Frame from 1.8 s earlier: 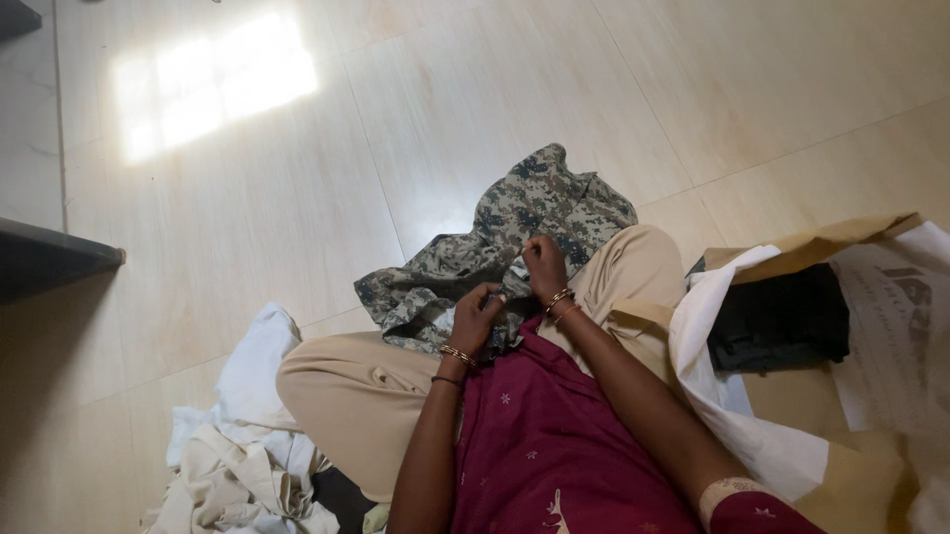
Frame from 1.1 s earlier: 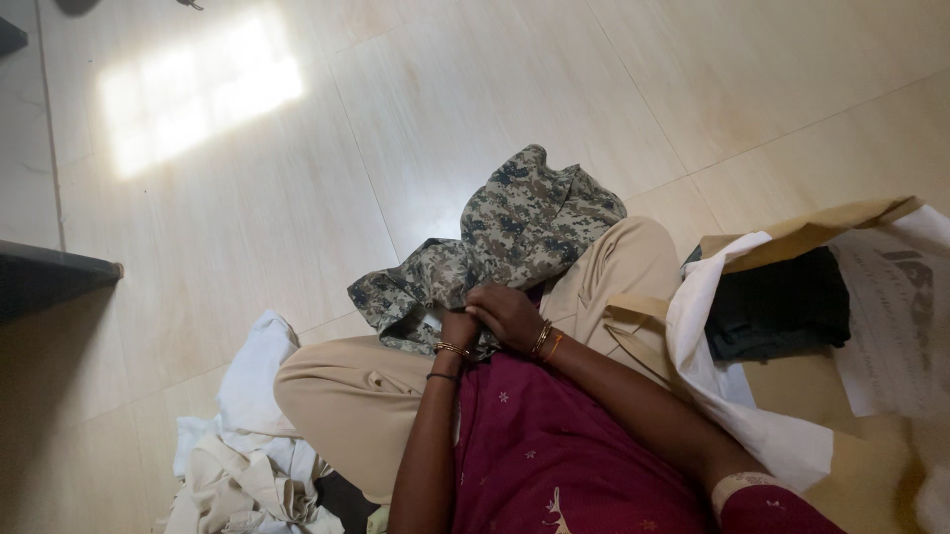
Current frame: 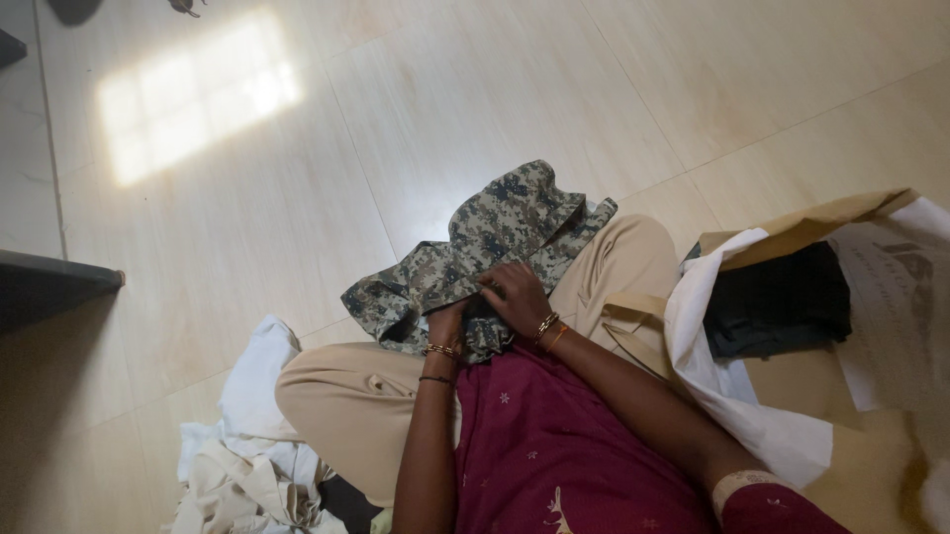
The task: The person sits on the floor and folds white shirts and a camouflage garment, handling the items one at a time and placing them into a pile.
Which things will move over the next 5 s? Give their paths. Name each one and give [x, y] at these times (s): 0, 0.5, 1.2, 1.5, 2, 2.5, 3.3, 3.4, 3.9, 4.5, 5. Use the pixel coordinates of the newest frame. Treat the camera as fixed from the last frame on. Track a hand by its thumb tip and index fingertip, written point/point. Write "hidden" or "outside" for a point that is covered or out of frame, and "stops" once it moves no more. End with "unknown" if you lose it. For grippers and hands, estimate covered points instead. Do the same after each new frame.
camouflage shirt: [478, 255] [476, 251] [469, 259] [471, 251] [473, 262] [473, 261] [469, 263] [469, 263] [467, 263] [466, 270] [461, 260]
left hand: [473, 292]/[455, 274] [475, 294]/[457, 283] [470, 285]/[478, 292] [487, 305]/[473, 309] [475, 296]/[467, 278] [473, 289]/[466, 283] [474, 292]/[475, 289] [479, 294]/[481, 293] [490, 305]/[480, 304] [472, 289]/[467, 283] [477, 285]/[475, 290]
right hand: [484, 290]/[486, 281] [488, 293]/[494, 287] [516, 249]/[521, 249] [494, 273]/[496, 268] [521, 262]/[522, 253] [486, 290]/[490, 269] [493, 278]/[498, 276] [504, 262]/[507, 263] [501, 266]/[502, 266] [527, 275]/[527, 262] [487, 290]/[489, 275]

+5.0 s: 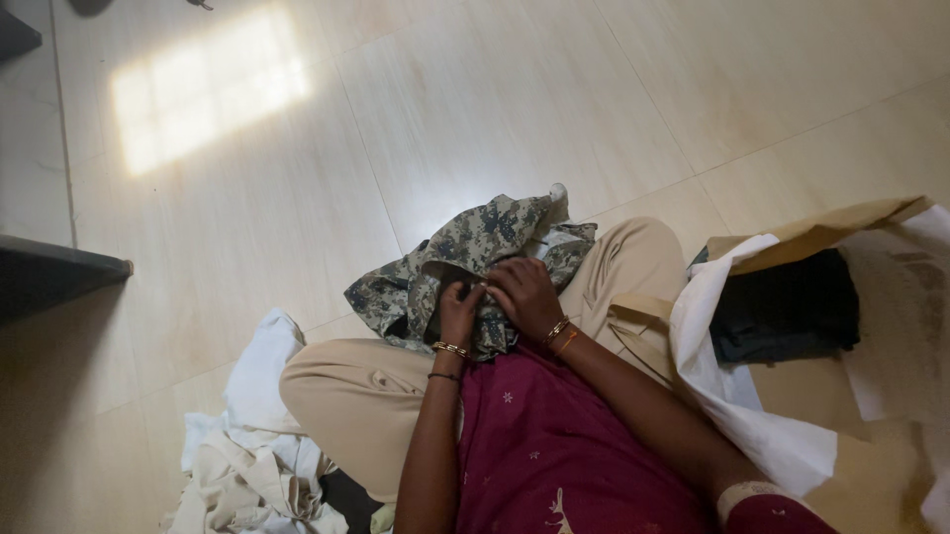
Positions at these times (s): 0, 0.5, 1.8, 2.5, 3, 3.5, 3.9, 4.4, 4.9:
camouflage shirt: [466, 258] [466, 261] [465, 269] [454, 281] [461, 271] [405, 278] outside outside outside
left hand: [482, 284]/[479, 288] [483, 285]/[479, 291] [494, 308]/[427, 271] [506, 312]/[442, 262] [495, 286]/[432, 251] [408, 286]/[414, 274] [246, 524]/[220, 526] outside outside
right hand: [492, 289]/[495, 274] [495, 285]/[497, 283] [548, 245]/[543, 218] [518, 258]/[515, 244] [527, 249]/[505, 252] [552, 199]/[527, 210] [520, 215]/[505, 225] [497, 267]/[494, 254] [473, 323]/[463, 306]

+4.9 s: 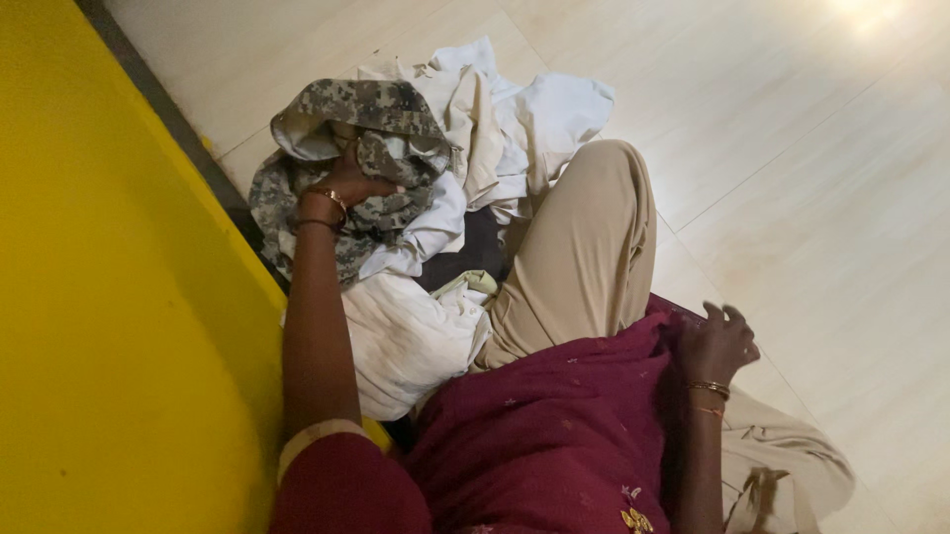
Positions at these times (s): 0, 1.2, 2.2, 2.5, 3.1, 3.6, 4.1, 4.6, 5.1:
camouflage shirt: [356, 163] [669, 196] stops
white shirt with brown stains: [407, 341] [716, 284] [757, 252] [716, 293] [723, 341] [784, 325] [939, 355] [755, 315] [768, 318]
left hand: [400, 194]/[358, 136] [709, 221]/[700, 186] [715, 208]/[731, 238] [720, 238]/[726, 268] [697, 307]/[675, 279] [758, 313]/[774, 287] [727, 272]/[737, 275] [686, 260]/[687, 259] [718, 245]/[716, 221]
right hand: [683, 324]/[701, 310] [891, 363]/[941, 350] [646, 351]/[644, 358] [708, 351]/[695, 360] [792, 373]/[771, 361] [743, 345]/[809, 332] outside [842, 441]/[841, 425] [682, 354]/[689, 338]

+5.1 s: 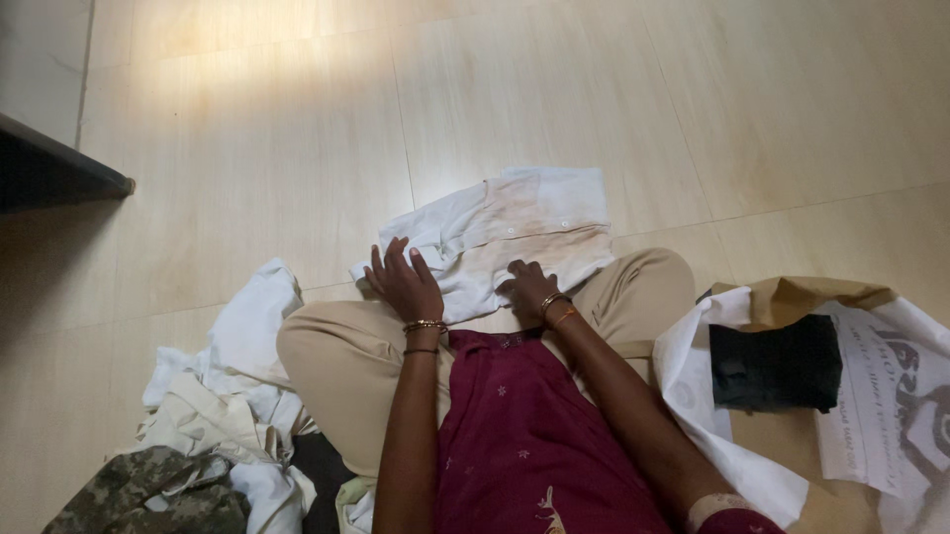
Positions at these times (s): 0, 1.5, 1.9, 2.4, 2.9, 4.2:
white shirt with brown stains: [493, 245] [529, 238] [534, 238] [532, 240] [534, 236] [534, 232]
left hand: [416, 255]/[397, 246] [481, 278]/[476, 275] [482, 280]/[475, 281] [479, 275]/[473, 276] [493, 288]/[476, 274] [491, 268]/[490, 267]
right hand: [510, 309]/[501, 295] [487, 280]/[496, 275] [492, 282]/[501, 280] [498, 280]/[501, 286] [501, 269]/[505, 266] [501, 262]/[506, 258]

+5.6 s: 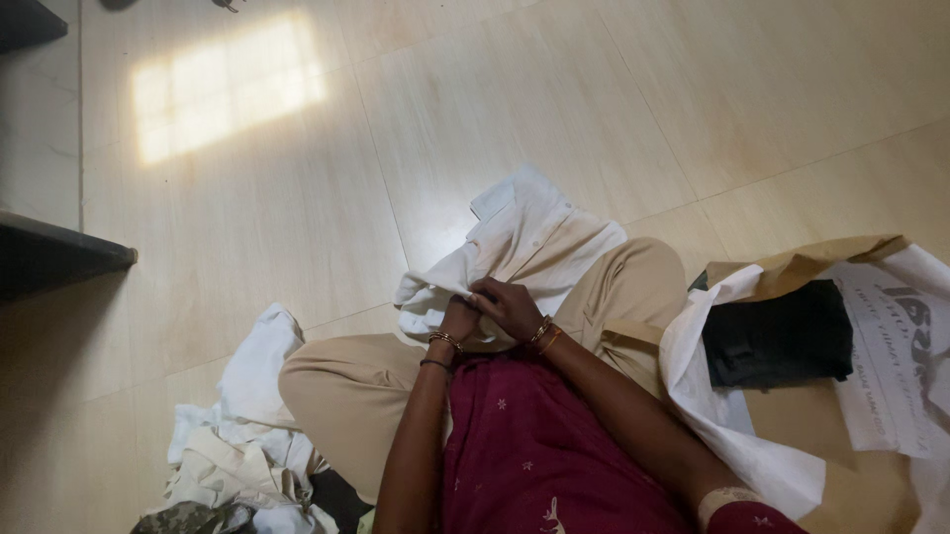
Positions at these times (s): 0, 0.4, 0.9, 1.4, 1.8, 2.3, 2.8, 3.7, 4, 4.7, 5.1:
white shirt with brown stains: [508, 257] [496, 256] [497, 255] [495, 255] [495, 258] [487, 259] [464, 278] [462, 275] [459, 276] [466, 277] [455, 276]
left hand: [482, 299]/[482, 297] [466, 281]/[464, 278] [473, 285]/[469, 286] [478, 288]/[473, 286] [482, 286]/[484, 290] [480, 282]/[477, 287] [455, 268]/[461, 270] [482, 283]/[481, 277] [482, 283]/[480, 279] [487, 294]/[476, 293] [482, 283]/[480, 276]
right hand: [472, 298]/[470, 288] [495, 275]/[490, 260] [474, 289]/[482, 279] [484, 288]/[489, 284] [510, 251]/[512, 254] [496, 273]/[489, 260] [490, 320]/[513, 302] [494, 280]/[498, 274] [487, 282]/[495, 281] [530, 242]/[534, 241] [481, 285]/[479, 268]

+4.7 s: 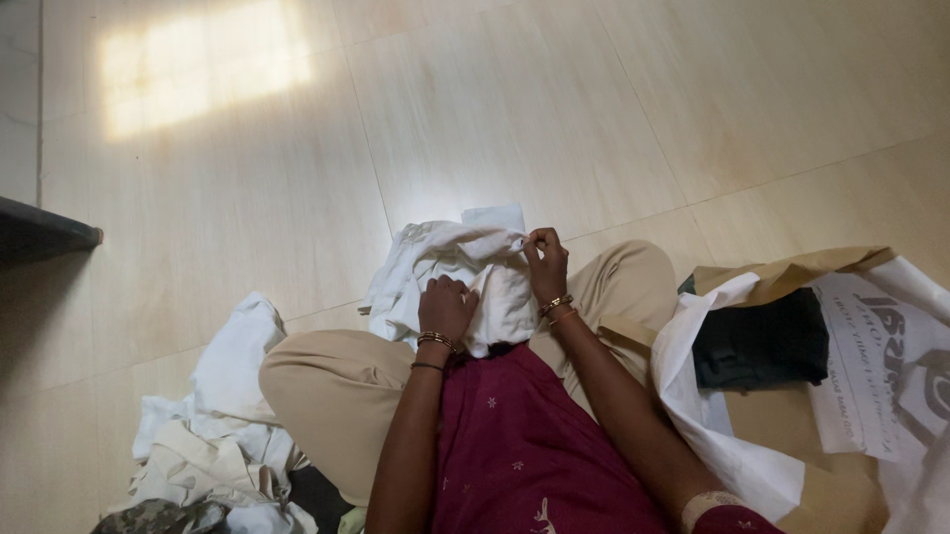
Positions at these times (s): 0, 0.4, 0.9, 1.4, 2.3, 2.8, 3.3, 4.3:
white shirt with brown stains: [460, 276] [449, 274] [456, 268] [469, 259] [472, 264] [474, 267] [470, 273] [466, 268]
left hand: [480, 294]/[469, 293] [474, 282]/[472, 275] [422, 264]/[430, 267] [438, 267]/[431, 271] [463, 279]/[463, 280] [469, 286]/[465, 285] [469, 284]/[473, 288] [472, 275]/[462, 271]
right hand: [526, 243]/[530, 242] [477, 284]/[476, 267] [503, 263]/[515, 243] [505, 263]/[525, 235] [473, 287]/[478, 272] [480, 289]/[484, 283] [514, 247]/[512, 249] [478, 284]/[480, 269]

